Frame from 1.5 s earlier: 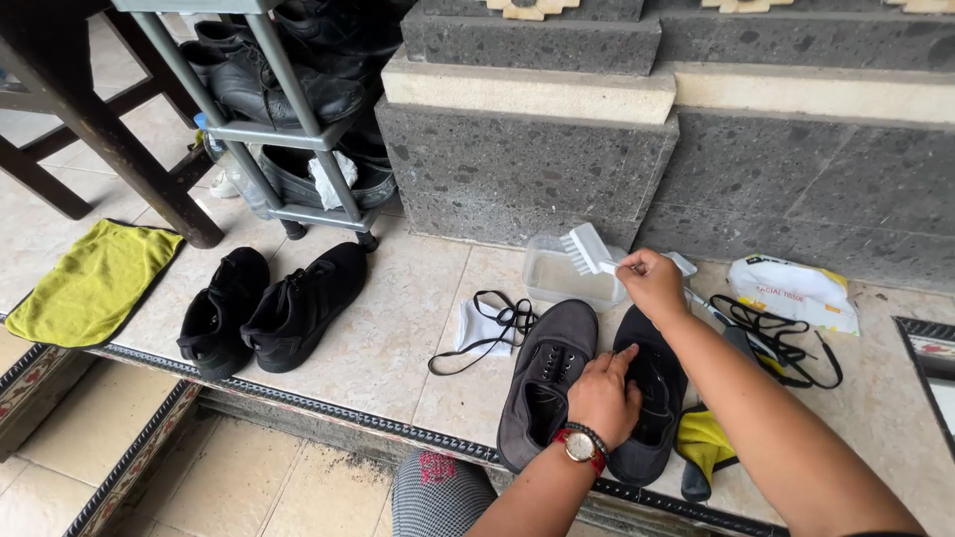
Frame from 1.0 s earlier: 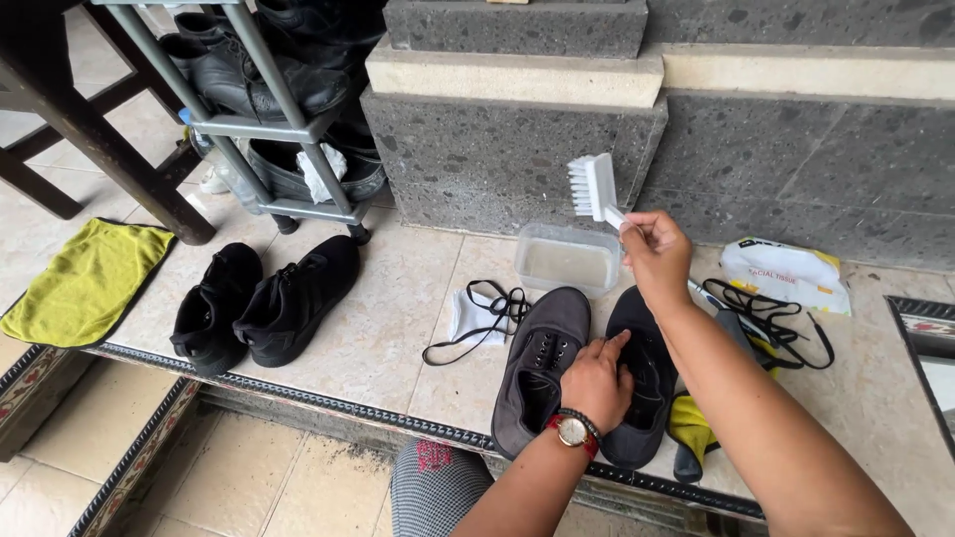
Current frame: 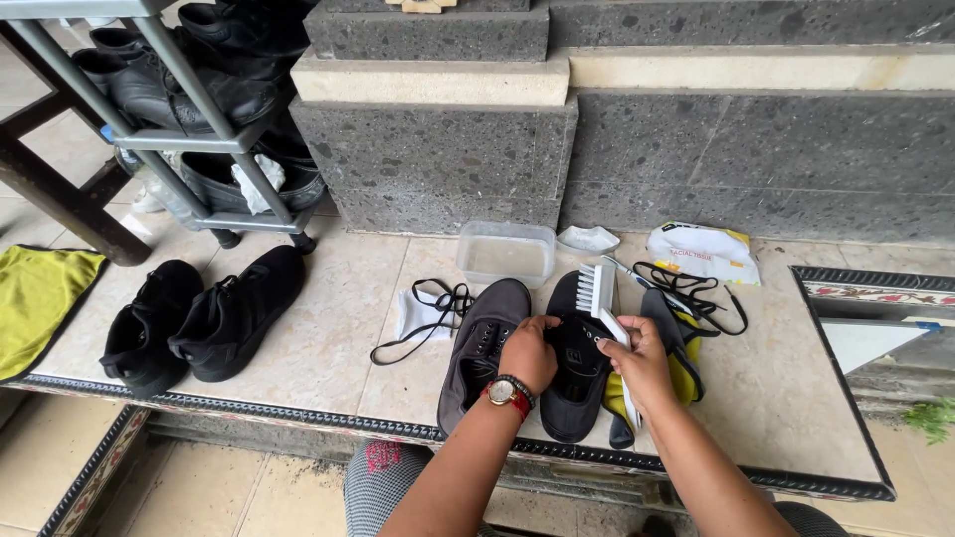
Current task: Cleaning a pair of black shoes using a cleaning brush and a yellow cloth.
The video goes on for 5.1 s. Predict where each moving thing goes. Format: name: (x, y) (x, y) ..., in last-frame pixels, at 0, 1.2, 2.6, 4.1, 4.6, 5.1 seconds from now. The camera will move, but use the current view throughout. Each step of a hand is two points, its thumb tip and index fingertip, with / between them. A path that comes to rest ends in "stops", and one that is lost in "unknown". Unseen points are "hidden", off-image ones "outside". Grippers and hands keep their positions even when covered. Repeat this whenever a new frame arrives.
white cleaning brush: (612, 322) (611, 321) (625, 324) (623, 333) (639, 329) (615, 339)
black canvas shoe without laces: (576, 358) (568, 346) (589, 352) (603, 363) (603, 359) (595, 366)
left hand: (543, 344)/(555, 326) (557, 316)/(565, 304) (571, 343)/(554, 301) (584, 353)/(563, 300) (577, 356)/(587, 325) (578, 350)/(578, 319)
right hand: (597, 341)/(617, 322) (597, 341)/(618, 323) (637, 330)/(633, 324) (622, 339)/(624, 330) (639, 339)/(642, 333) (620, 349)/(620, 341)

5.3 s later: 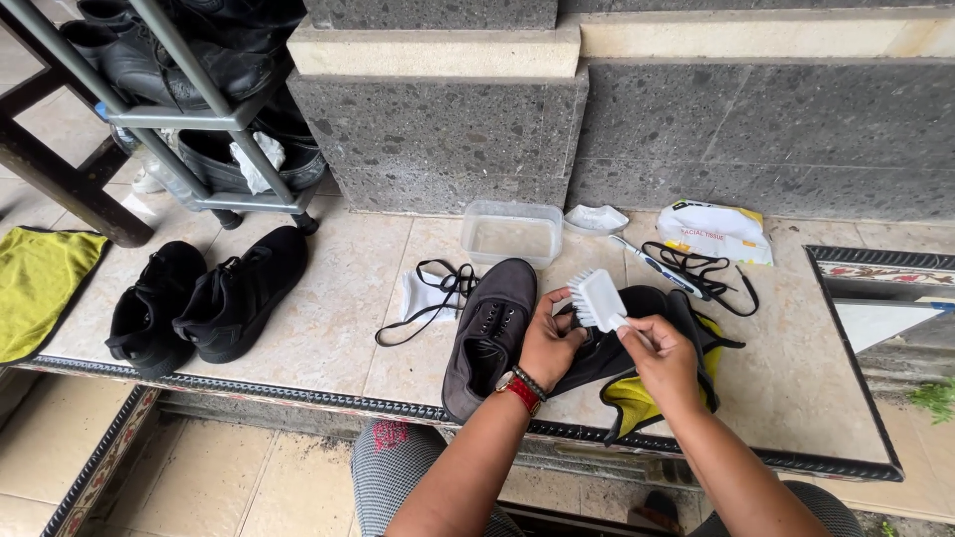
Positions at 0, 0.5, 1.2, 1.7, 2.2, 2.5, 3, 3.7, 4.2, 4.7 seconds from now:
white cleaning brush: (622, 322) (632, 320) (618, 325) (649, 311) (621, 323) (623, 329) (650, 314) (652, 315) (657, 318) (626, 314)
left hand: (581, 333)/(574, 294) (579, 333)/(565, 287) (575, 332)/(564, 287) (576, 324)/(572, 288) (576, 317)/(592, 311) (596, 343)/(590, 302) (596, 349)/(584, 303) (595, 341)/(575, 290) (584, 329)/(567, 286) (581, 332)/(559, 284)
right hand: (618, 332)/(621, 321) (633, 331)/(635, 320) (619, 338)/(620, 326) (647, 319)/(650, 314) (607, 349)/(630, 333) (606, 352)/(629, 337) (651, 325)/(656, 318) (652, 325)/(659, 321) (663, 322)/(666, 320) (628, 325)/(632, 318)

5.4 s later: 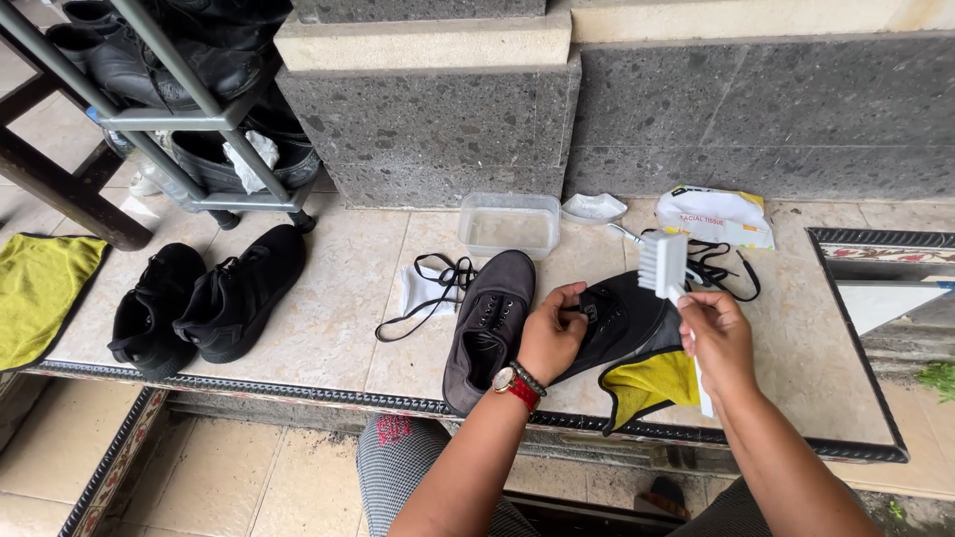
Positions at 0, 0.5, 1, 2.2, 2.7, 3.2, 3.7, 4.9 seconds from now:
white cleaning brush: (676, 294) (648, 330) (665, 311) (633, 284) (642, 287) (560, 220) (542, 226) (556, 237)
black canvas shoe without laces: (609, 324) (593, 321) (600, 320) (591, 322) (587, 332) (582, 318) (572, 321) (584, 325)
left hand: (581, 320)/(583, 286) (584, 338)/(571, 333) (581, 327)/(569, 328) (597, 340)/(590, 348) (602, 353)/(599, 358) (587, 335)/(578, 327) (584, 332)/(575, 329) (579, 332)/(572, 329)
right hand: (684, 300)/(687, 298) (658, 348)/(657, 332) (671, 328)/(669, 313) (649, 300)/(639, 286) (656, 294)/(653, 290) (570, 233)/(571, 218) (550, 235)/(551, 225) (663, 385)/(661, 362)

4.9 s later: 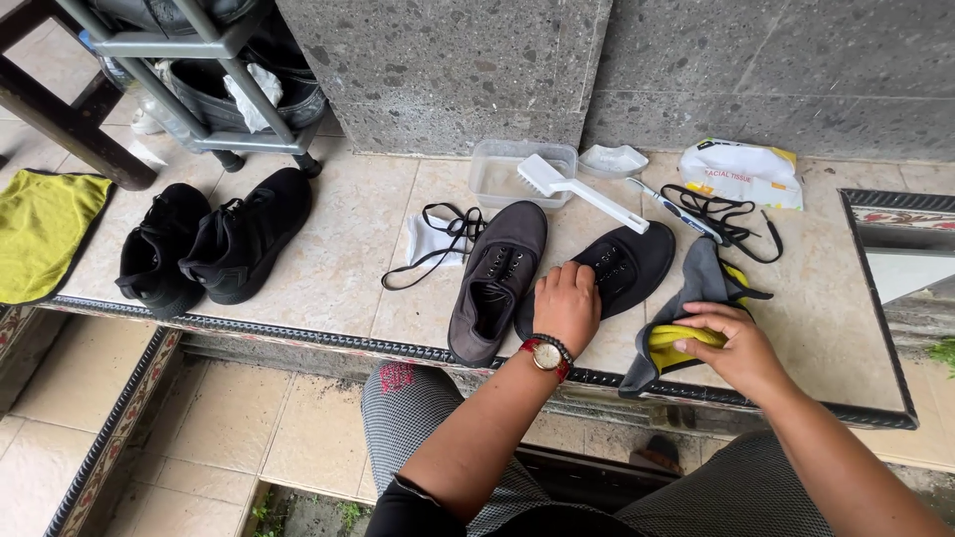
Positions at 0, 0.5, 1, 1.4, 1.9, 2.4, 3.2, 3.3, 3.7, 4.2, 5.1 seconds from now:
white cleaning brush: (576, 188) (576, 188) (576, 188) (576, 188) (576, 190) (531, 198) stops
yellow cloth with grey backing: (688, 321) (706, 317) (688, 325) (692, 326) (697, 327) (729, 317) (662, 306) (661, 307) (660, 299) stops
left hand: (594, 289)/(587, 285) (588, 287)/(586, 280) (592, 287)/(588, 276) (598, 290)/(586, 285) (626, 244)/(653, 211) (541, 239)/(560, 236) (662, 295)/(627, 232) (658, 311)/(623, 234) (658, 307)/(617, 243) (671, 295)/(618, 229) (656, 285)/(609, 243)
right hand: (676, 346)/(676, 323) (752, 317)/(748, 298) (741, 301)/(749, 289) (726, 319)/(734, 304) (748, 313)/(743, 304) (812, 298)/(822, 294) (637, 234)/(655, 207) (636, 237)/(651, 210) (647, 250)/(671, 220) (628, 224)/(635, 223) (610, 208)/(622, 225)

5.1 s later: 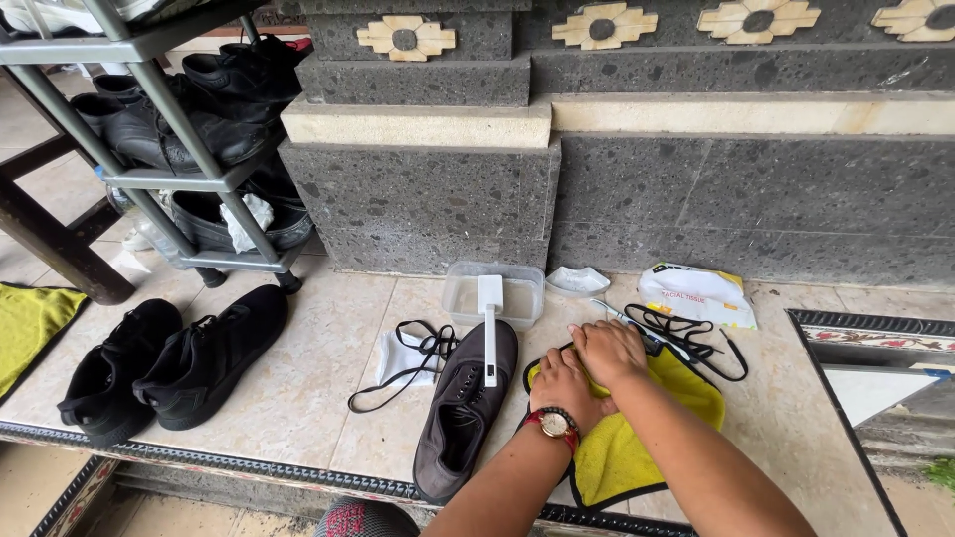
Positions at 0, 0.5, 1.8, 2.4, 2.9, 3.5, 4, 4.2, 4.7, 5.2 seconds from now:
left hand: (622, 405)/(573, 362) (615, 397)/(573, 357) (620, 402)/(578, 369) (621, 428)/(574, 364) (611, 418)/(573, 364) (607, 411)/(570, 364) (609, 421)/(571, 370) (607, 414)/(571, 366) (606, 426)/(570, 375) (610, 374)/(599, 362)
right hand: (573, 326)/(588, 342) (573, 318)/(588, 347) (581, 344)/(587, 341) (604, 371)/(611, 337) (604, 376)/(600, 352) (610, 388)/(599, 372) (596, 369)/(600, 360) (605, 374)/(617, 337) (607, 369)/(606, 337) (608, 369)/(602, 341)

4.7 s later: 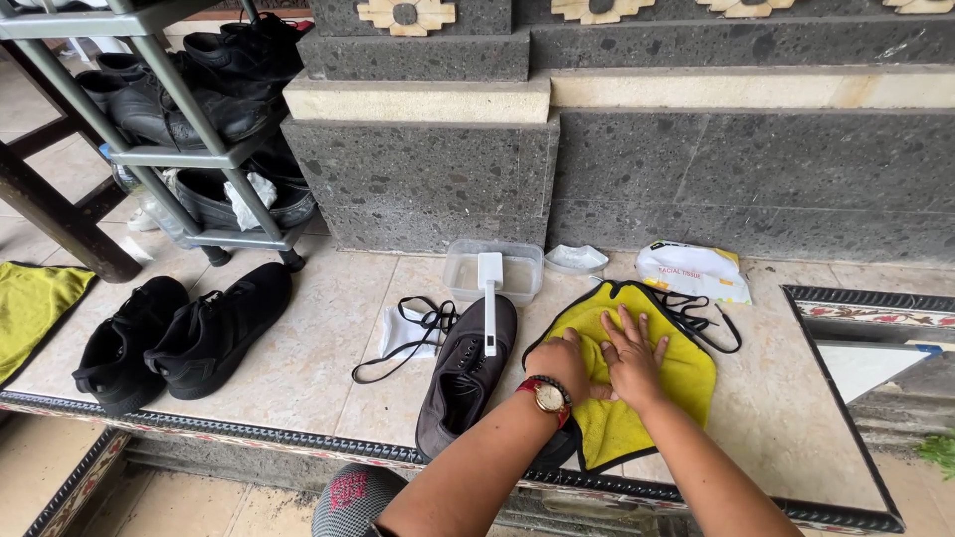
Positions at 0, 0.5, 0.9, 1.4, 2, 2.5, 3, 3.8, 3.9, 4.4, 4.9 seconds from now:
black canvas shoe without laces: hidden (562, 413) (564, 415) (560, 426) (558, 412) (563, 416) (578, 382) (574, 380) (575, 383) (567, 386) (578, 385)
yellow cloth with grey backing: (624, 376) (626, 373) (623, 369) (618, 369) (619, 368) (637, 373) (640, 375) (637, 374) (637, 376) (633, 395) (629, 406)
left hand: (601, 395)/(567, 346) (606, 345)/(596, 335) (607, 361)/(587, 335) (608, 383)/(595, 365) (597, 364)/(601, 357) (597, 319)/(587, 321) (609, 466)/(570, 368) (578, 407)/(561, 357) (578, 405)/(558, 361) (580, 416)/(578, 392) (565, 408)/(566, 407)
right hand: (604, 342)/(604, 312) (604, 342)/(600, 315) (606, 343)/(598, 315) (603, 344)/(594, 317) (609, 344)/(600, 314) (612, 339)/(602, 316) (592, 367)/(596, 337) (594, 350)/(594, 338) (617, 343)/(616, 338) (583, 385)/(596, 352) (595, 406)/(612, 431)

